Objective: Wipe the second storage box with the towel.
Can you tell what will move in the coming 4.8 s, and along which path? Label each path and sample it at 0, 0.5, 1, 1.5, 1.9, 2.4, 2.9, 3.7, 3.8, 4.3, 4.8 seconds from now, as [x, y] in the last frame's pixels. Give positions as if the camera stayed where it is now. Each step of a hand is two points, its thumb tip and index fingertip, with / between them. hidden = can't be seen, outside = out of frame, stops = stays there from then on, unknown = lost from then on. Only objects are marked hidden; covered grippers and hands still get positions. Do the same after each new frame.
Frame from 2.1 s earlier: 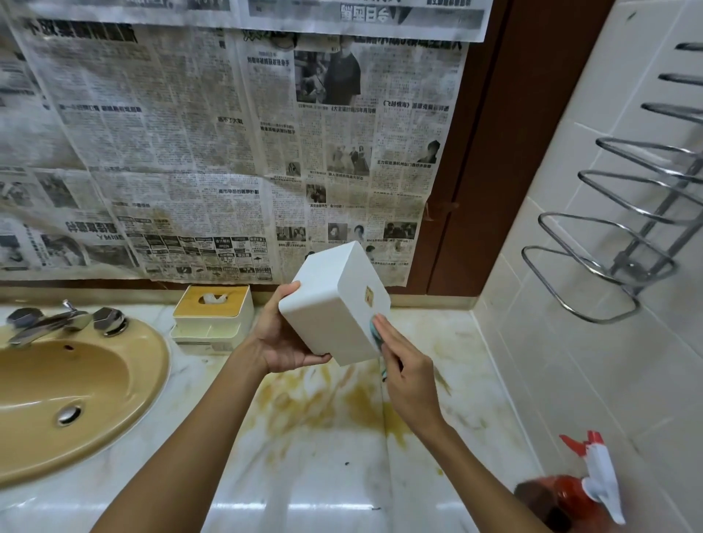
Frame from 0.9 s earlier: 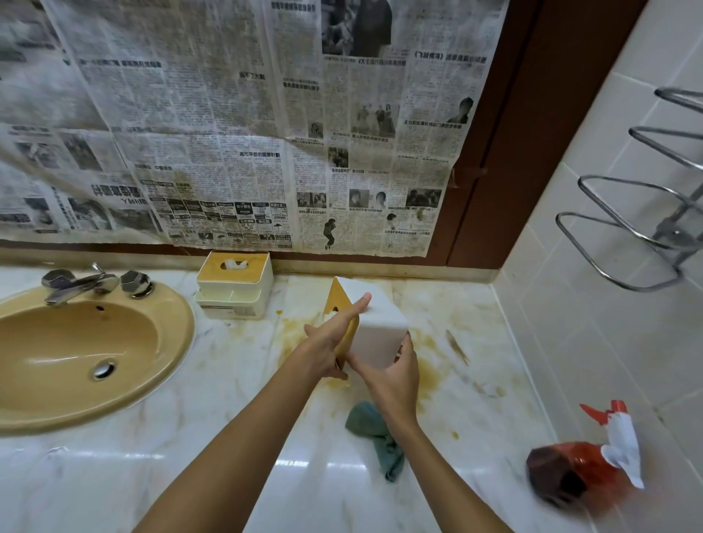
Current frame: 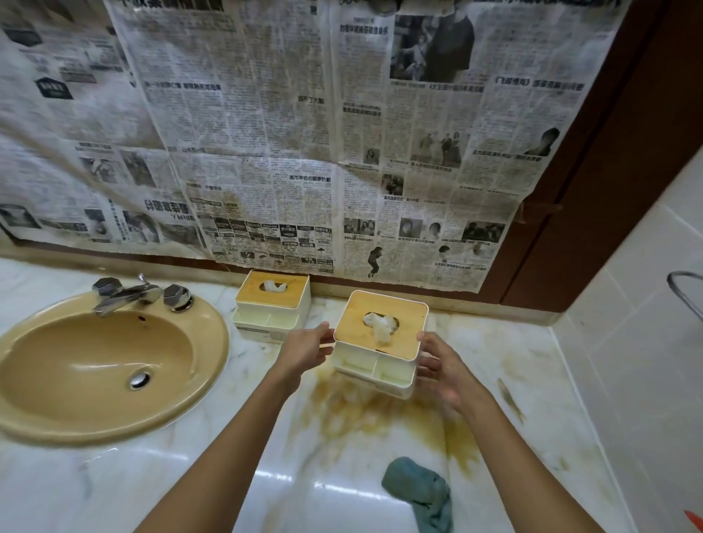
white tissue storage box with wooden lid: [379, 342] [367, 331] [367, 333] [364, 336] [359, 331] [364, 337] [362, 337] [365, 351] [364, 350] [358, 343] [360, 363]
teal towel: [422, 491] [422, 491] [422, 491] [418, 506] [403, 383] [397, 359] [414, 364] [415, 389] [409, 387] [400, 412] [396, 520]
left hand: [327, 325]/[337, 338] [324, 321]/[331, 325] [333, 334]/[341, 345] [335, 339]/[338, 344] [333, 335]/[334, 340] [334, 337]/[338, 346] [330, 334]/[334, 348] [333, 343]/[335, 351] [337, 346]/[336, 352] [324, 338]/[327, 347] [325, 357]/[327, 368]
right hand: [414, 339]/[408, 350] [402, 326]/[391, 337] [407, 319]/[396, 336] [403, 479]/[400, 468] [406, 359]/[402, 348] [406, 357]/[401, 341] [420, 349]/[413, 336] [405, 366]/[400, 355] [399, 366]/[393, 354] [400, 380]/[393, 367] [416, 466]/[416, 455]

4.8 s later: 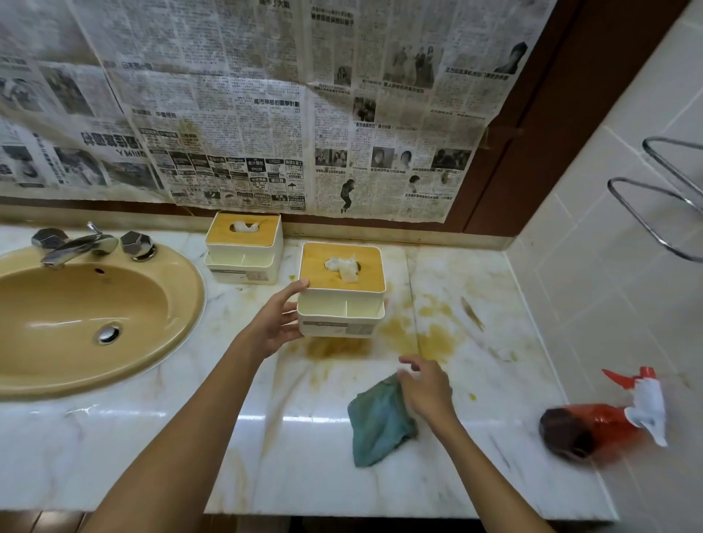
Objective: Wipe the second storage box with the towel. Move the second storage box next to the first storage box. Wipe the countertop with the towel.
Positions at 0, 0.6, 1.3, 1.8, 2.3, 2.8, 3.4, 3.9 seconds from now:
white tissue storage box with wooden lid: [342, 289] [331, 277] [316, 252] [305, 245] stops
teal towel: [380, 419] [385, 401] [385, 401] [385, 401] [385, 401] [378, 422] [450, 314] [439, 333]
left hand: [311, 284]/[311, 297] [289, 277]/[304, 294] [296, 278]/[286, 275] [299, 260]/[283, 259] [286, 279]/[279, 275] [328, 367]/[336, 357] [346, 371]/[355, 357] [354, 376]/[339, 328]
right hand: [398, 369]/[397, 361] [370, 300]/[367, 305] [343, 268]/[344, 274] [336, 269]/[334, 261] [341, 280]/[337, 266] [385, 406]/[384, 380] [466, 301]/[451, 293] [428, 343]/[437, 324]

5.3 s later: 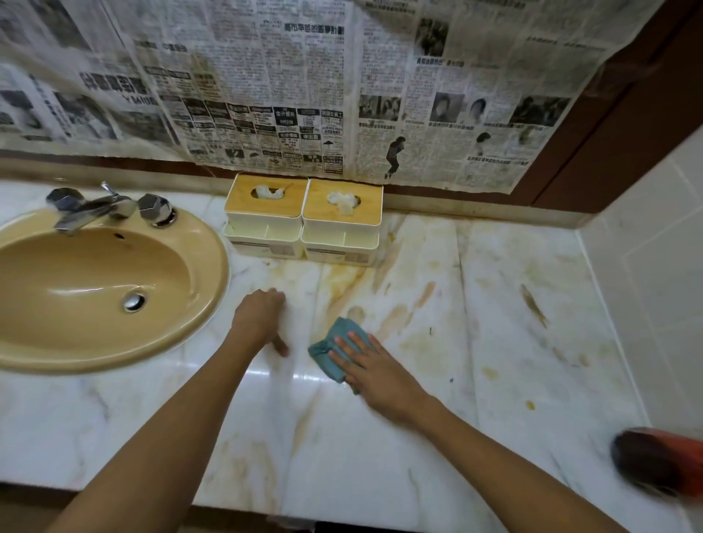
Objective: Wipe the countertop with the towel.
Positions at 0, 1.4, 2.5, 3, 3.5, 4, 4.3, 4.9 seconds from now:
teal towel: [338, 347] [323, 355] [302, 275] [397, 227] [401, 276] [447, 314] [425, 363] [433, 374]
left hand: [295, 356]/[278, 306] [287, 353]/[275, 314] [286, 350]/[260, 303] [347, 335]/[338, 301] [327, 319]/[330, 306] [336, 331]/[338, 307] [367, 341]/[370, 325] [433, 340]/[430, 346]
right hand: [348, 376]/[334, 351] [344, 376]/[324, 362] [324, 299]/[300, 281] [419, 253]/[407, 232] [422, 302]/[396, 282] [454, 340]/[435, 316] [439, 367]/[426, 349] [452, 354]/[445, 356]

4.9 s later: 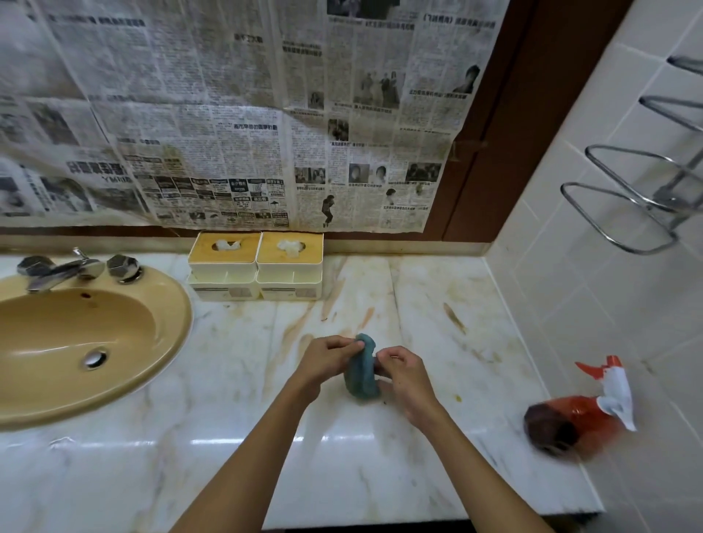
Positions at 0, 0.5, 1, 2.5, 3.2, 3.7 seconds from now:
teal towel: [361, 368] [361, 366] [377, 359] [358, 294] [352, 379] [351, 379]
left hand: [363, 345]/[363, 351] [350, 327]/[349, 342] [316, 352]/[305, 325] [311, 278]/[310, 270] [297, 416]/[303, 402] [316, 423]/[298, 373]
right hand: [379, 355]/[375, 358] [383, 341]/[380, 347] [400, 305]/[395, 313] [417, 264]/[412, 260] [417, 428]/[405, 427] [396, 420]/[398, 395]

